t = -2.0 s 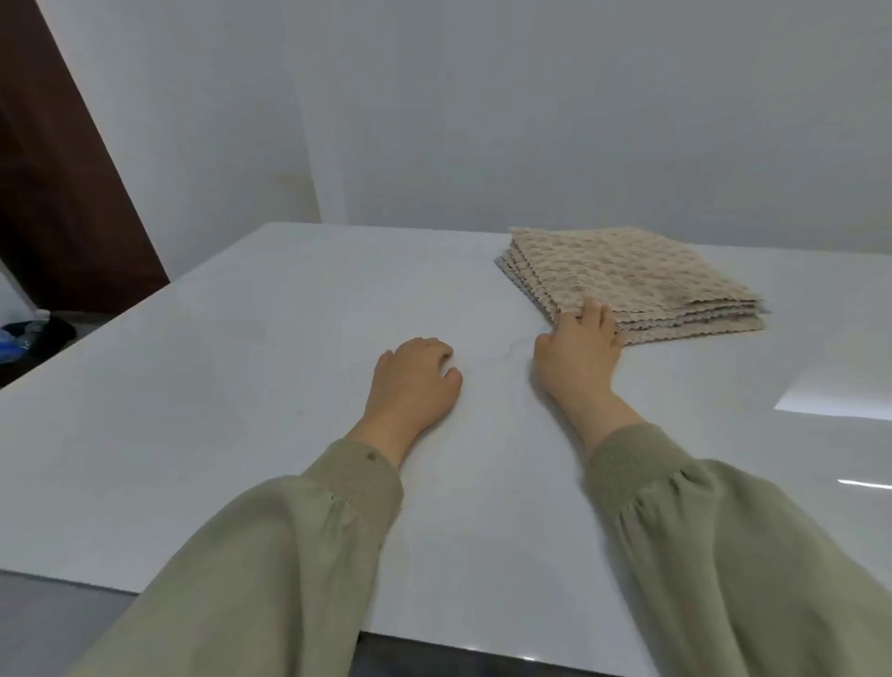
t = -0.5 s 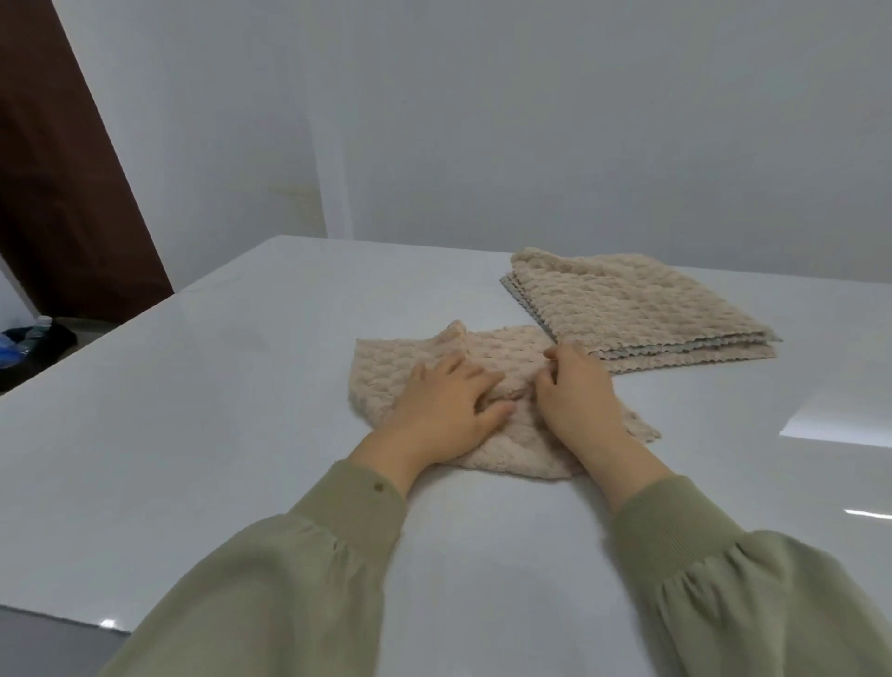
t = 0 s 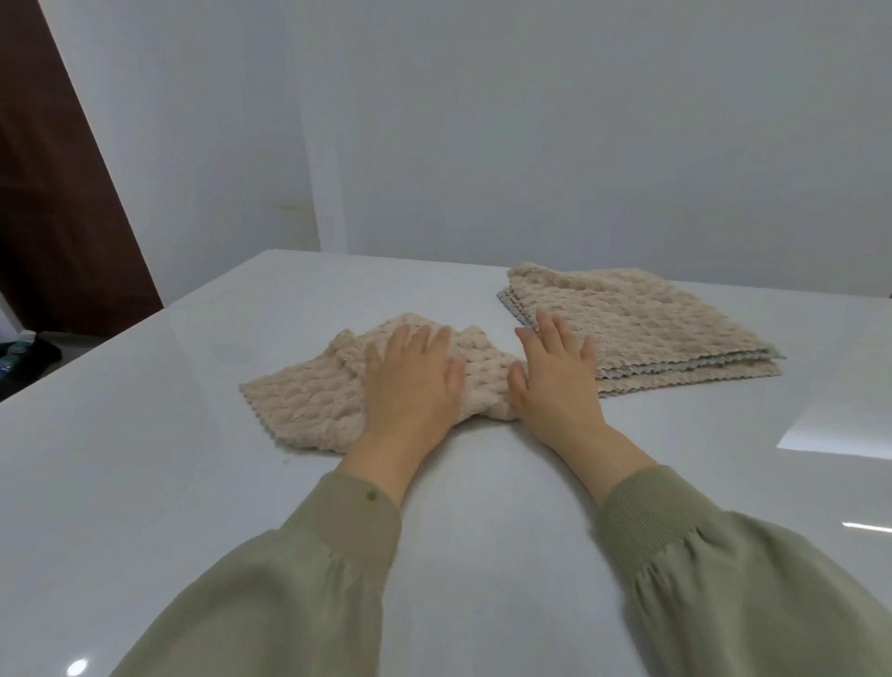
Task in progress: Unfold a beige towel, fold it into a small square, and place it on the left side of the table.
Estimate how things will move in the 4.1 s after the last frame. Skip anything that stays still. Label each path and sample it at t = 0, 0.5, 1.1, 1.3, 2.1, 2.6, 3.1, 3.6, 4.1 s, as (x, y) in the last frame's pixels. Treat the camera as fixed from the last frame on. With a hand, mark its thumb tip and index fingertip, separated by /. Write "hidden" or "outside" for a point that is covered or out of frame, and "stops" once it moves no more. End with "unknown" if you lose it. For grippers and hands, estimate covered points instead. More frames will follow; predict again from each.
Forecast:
beige textured towel: (411, 382) (390, 382) (436, 391) (439, 395) (473, 397) (470, 399) (465, 425) (468, 421) (463, 439)
left hand: (454, 353)/(442, 319) (483, 379)/(473, 350) (503, 441)/(524, 405) (485, 414)/(497, 387) (451, 383)/(448, 364) (423, 410)/(437, 389) (392, 416)/(382, 461) (446, 374)/(436, 341) (377, 332)/(379, 323)
right hand: (518, 356)/(522, 322) (576, 345)/(584, 322) (556, 374)/(544, 351) (533, 417)/(529, 402) (547, 395)/(540, 393) (528, 420)/(538, 387) (551, 416)/(567, 440) (502, 378)/(517, 360) (534, 328)/(531, 341)

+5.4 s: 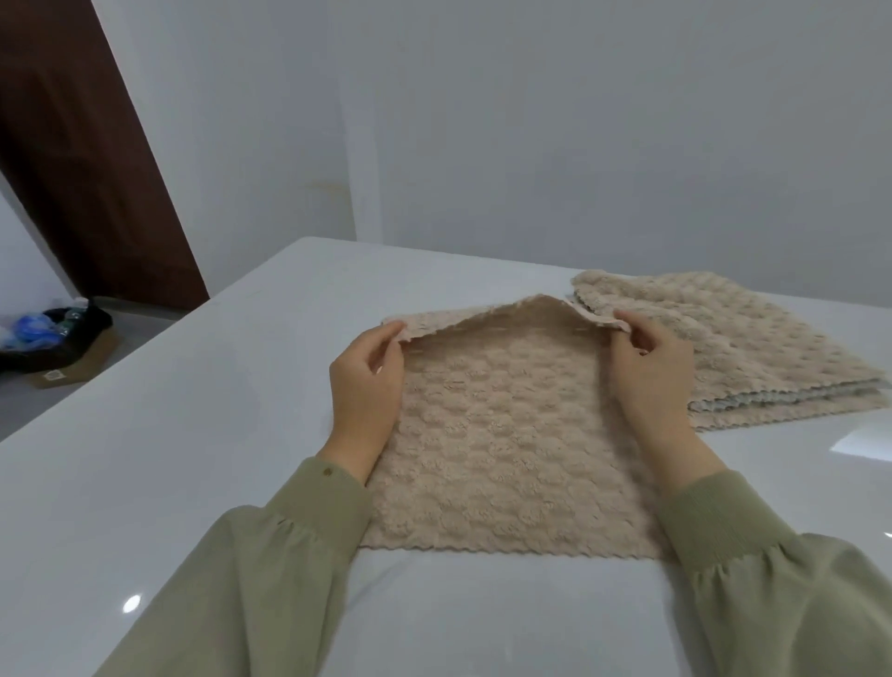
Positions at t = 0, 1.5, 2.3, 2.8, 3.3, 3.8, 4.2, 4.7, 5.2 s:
beige textured towel: (509, 416) (514, 422) (524, 432) (532, 437) (533, 443) (527, 442) (522, 445) (522, 453) (516, 448)
left hand: (392, 339)/(405, 320) (487, 418)/(490, 409) (492, 460)/(498, 452) (479, 435)/(487, 437) (487, 466)/(497, 475) (496, 480)/(506, 488) (492, 491)/(509, 504) (480, 487)/(496, 497) (442, 489)/(456, 490)
right hand: (621, 327)/(607, 309) (571, 437)/(577, 416) (667, 443)/(657, 444) (658, 444)/(664, 462) (672, 450)/(682, 465) (671, 458)/(697, 487) (669, 479)/(692, 502) (683, 453)/(691, 477) (509, 424)/(511, 387)

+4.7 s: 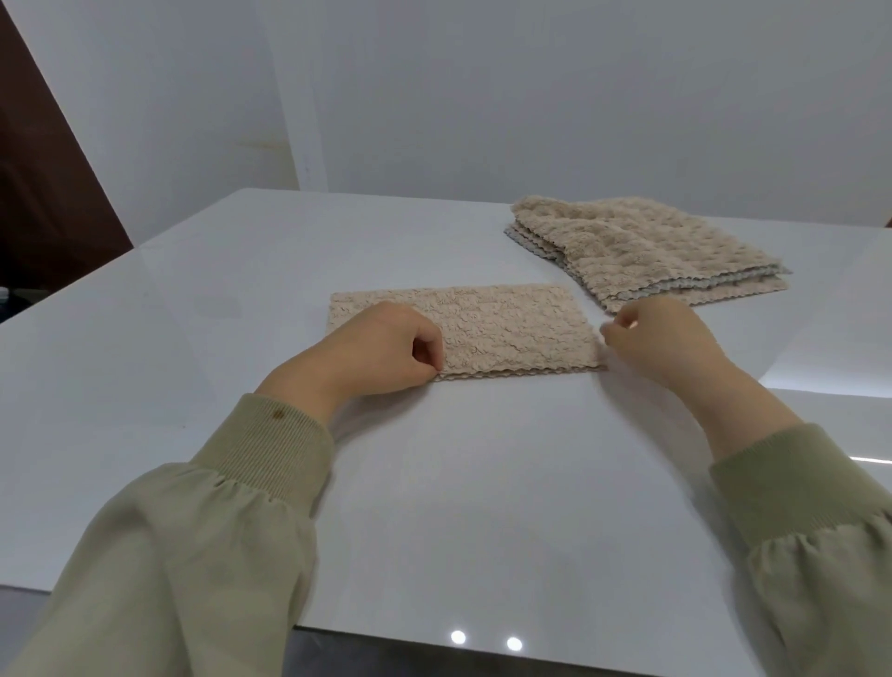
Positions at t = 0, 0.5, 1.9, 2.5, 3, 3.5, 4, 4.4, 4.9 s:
beige textured towel: (463, 331) (459, 333) (460, 337) (450, 359) (446, 357) (451, 352) (462, 391) (457, 366) (458, 387)
left hand: (426, 367)/(441, 373) (390, 370)/(403, 368) (423, 295)/(410, 264) (460, 341)/(447, 303) (462, 343)/(447, 302) (440, 325)/(421, 293) (441, 355)/(444, 360) (414, 333)/(402, 304) (419, 353)/(412, 299)
right hand: (609, 325)/(617, 345) (452, 315)/(453, 287) (515, 307)/(533, 286) (534, 303)/(543, 303) (524, 317)/(535, 315) (551, 298)/(532, 276) (566, 288)/(550, 279) (542, 279)/(547, 252) (524, 326)/(557, 324)

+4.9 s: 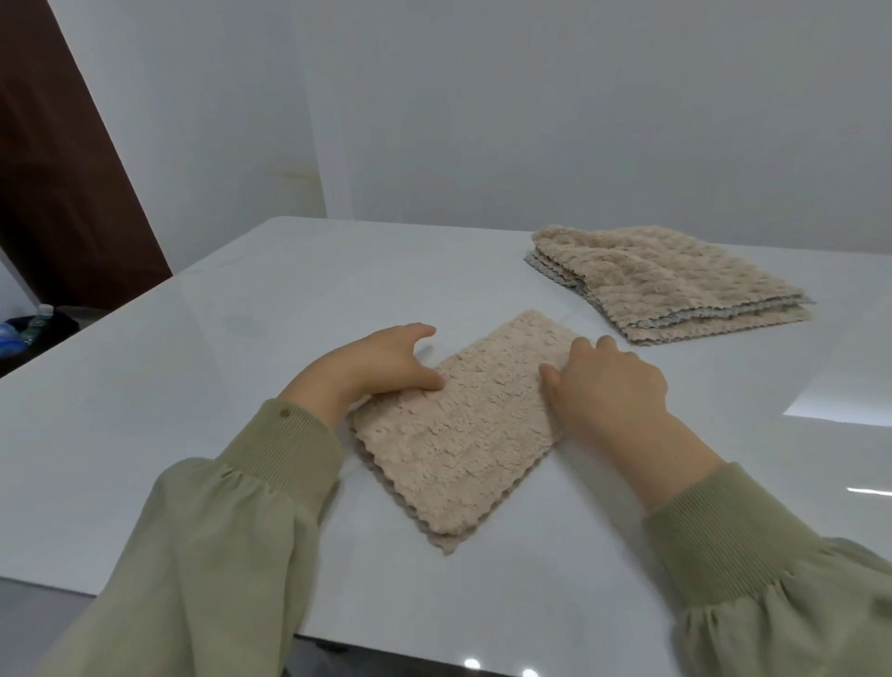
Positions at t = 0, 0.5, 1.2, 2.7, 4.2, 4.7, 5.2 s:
beige textured towel: (481, 412) (504, 418) (509, 410) (512, 415) (515, 414) stops
left hand: (444, 378)/(437, 325) (455, 332)/(460, 305) (485, 383)/(474, 345) (451, 296)/(446, 276) (449, 302)/(461, 294) (452, 295)/(465, 270) (462, 290)/(465, 299)
right hand: (546, 354)/(578, 352) (533, 346)/(540, 310) (524, 397)/(531, 356) (537, 311)/(546, 283) (534, 301)/(534, 301) (538, 293)/(542, 296) (545, 286)/(550, 286)

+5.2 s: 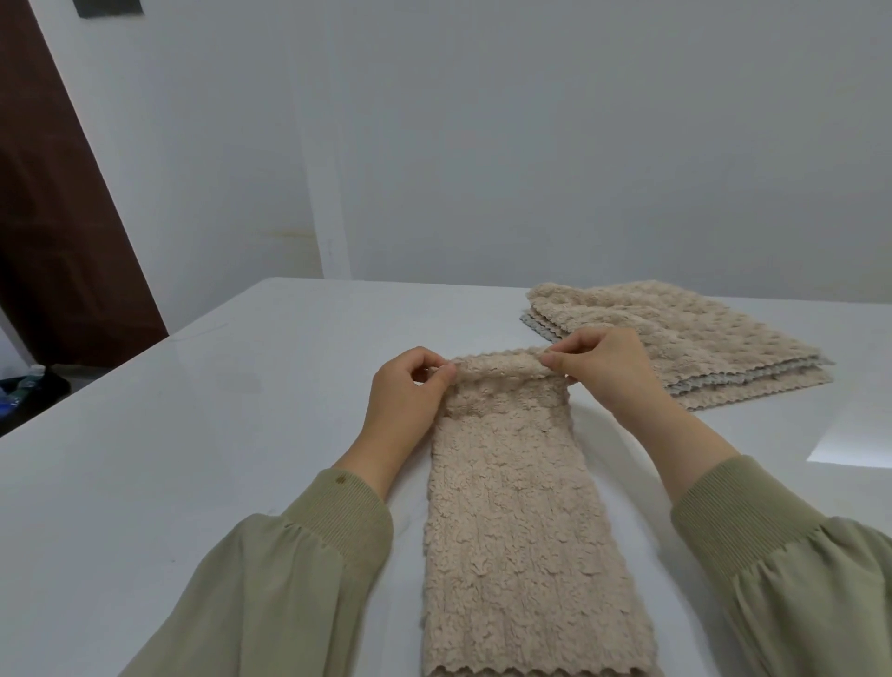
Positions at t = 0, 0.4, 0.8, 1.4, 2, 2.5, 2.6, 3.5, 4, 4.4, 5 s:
beige textured towel: (519, 503) (522, 502) (524, 500) (498, 359) (480, 420) (483, 425) (486, 415) (490, 463) (488, 468) (490, 466) (495, 460)
left hand: (452, 364)/(455, 373) (446, 367)/(449, 341) (451, 363)/(456, 383) (398, 156)/(404, 195) (404, 158)/(406, 197) (408, 298)/(411, 315) (414, 302)/(427, 312) (434, 472)/(443, 461) (419, 485)/(444, 475) (470, 527)/(468, 487) (460, 496)/(465, 472)
right hand: (541, 358)/(547, 359) (547, 356)/(547, 334) (542, 342)/(537, 348) (561, 156)/(548, 166) (564, 135)/(576, 163) (526, 291)/(521, 298) (530, 290)/(525, 298) (561, 484)/(550, 496) (565, 492)/(563, 503) (548, 521)/(538, 491) (575, 463)/(554, 443)

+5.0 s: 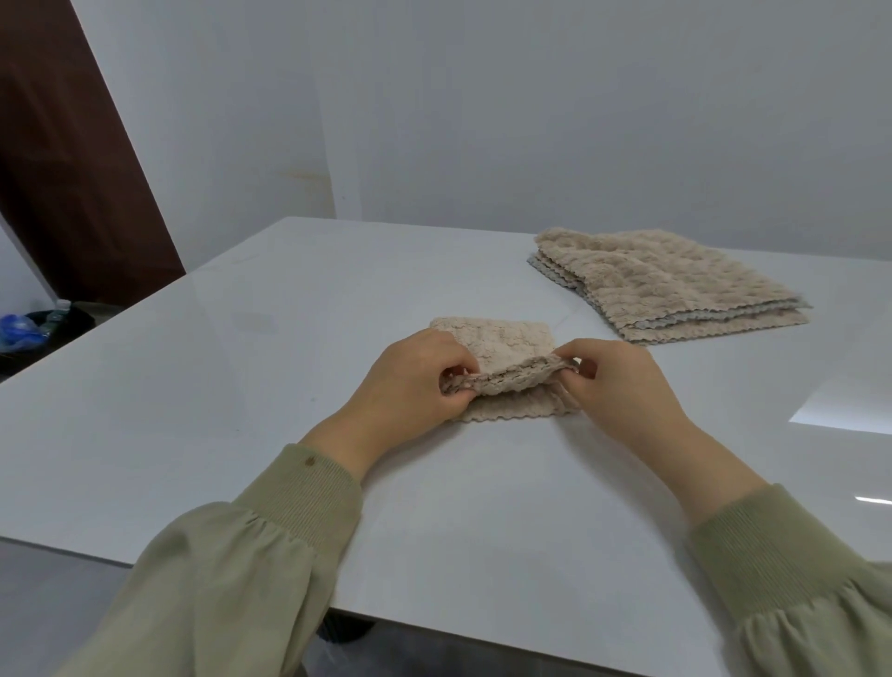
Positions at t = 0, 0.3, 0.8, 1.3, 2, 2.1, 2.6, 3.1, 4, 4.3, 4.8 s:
beige textured towel: (499, 366) (500, 359) (499, 365) (492, 363) (485, 367) (484, 368) (484, 368) (483, 367) (492, 354) (436, 334) (270, 306)
left hand: (469, 392)/(473, 374) (436, 386)/(466, 369) (436, 395)/(455, 391) (439, 396)/(455, 394) (441, 305)/(430, 323) (438, 309)/(430, 317) (447, 323)/(434, 306) (453, 310)/(459, 284) (456, 387)/(475, 378) (389, 354)/(411, 344) (223, 333)/(244, 319)
right hand: (565, 370)/(549, 356) (565, 352)/(544, 330) (563, 397)/(558, 384) (538, 325)/(526, 321) (470, 359)/(472, 324) (470, 359)/(472, 325) (467, 364)/(465, 327) (499, 350)/(498, 323) (542, 373)/(538, 371) (470, 356)/(467, 362) (301, 321)/(305, 328)

